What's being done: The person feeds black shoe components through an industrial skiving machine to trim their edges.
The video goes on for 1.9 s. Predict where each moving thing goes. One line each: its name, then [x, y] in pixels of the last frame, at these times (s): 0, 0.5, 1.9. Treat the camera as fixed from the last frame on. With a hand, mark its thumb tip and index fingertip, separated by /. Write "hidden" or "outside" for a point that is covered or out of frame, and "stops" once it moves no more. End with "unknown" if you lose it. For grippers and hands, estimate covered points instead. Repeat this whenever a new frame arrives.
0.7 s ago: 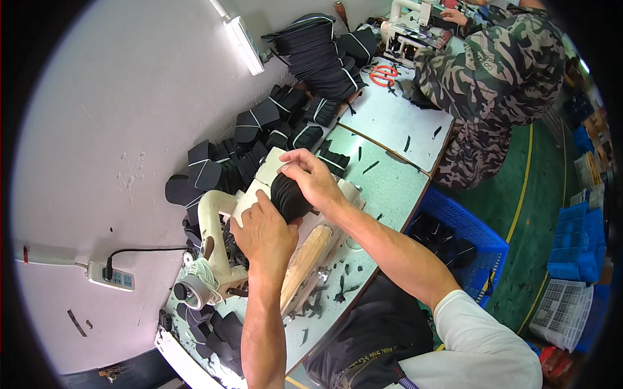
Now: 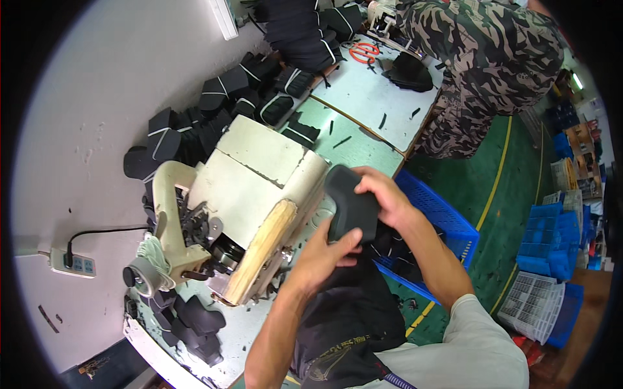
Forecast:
stack of black shoe components: [350, 205] [350, 176] [369, 163]
left hand: [355, 233]/[348, 225] [287, 261]/[297, 258] [236, 319]/[245, 318]
right hand: [355, 184]/[344, 170] [358, 162]/[356, 143] [385, 209]/[392, 208]

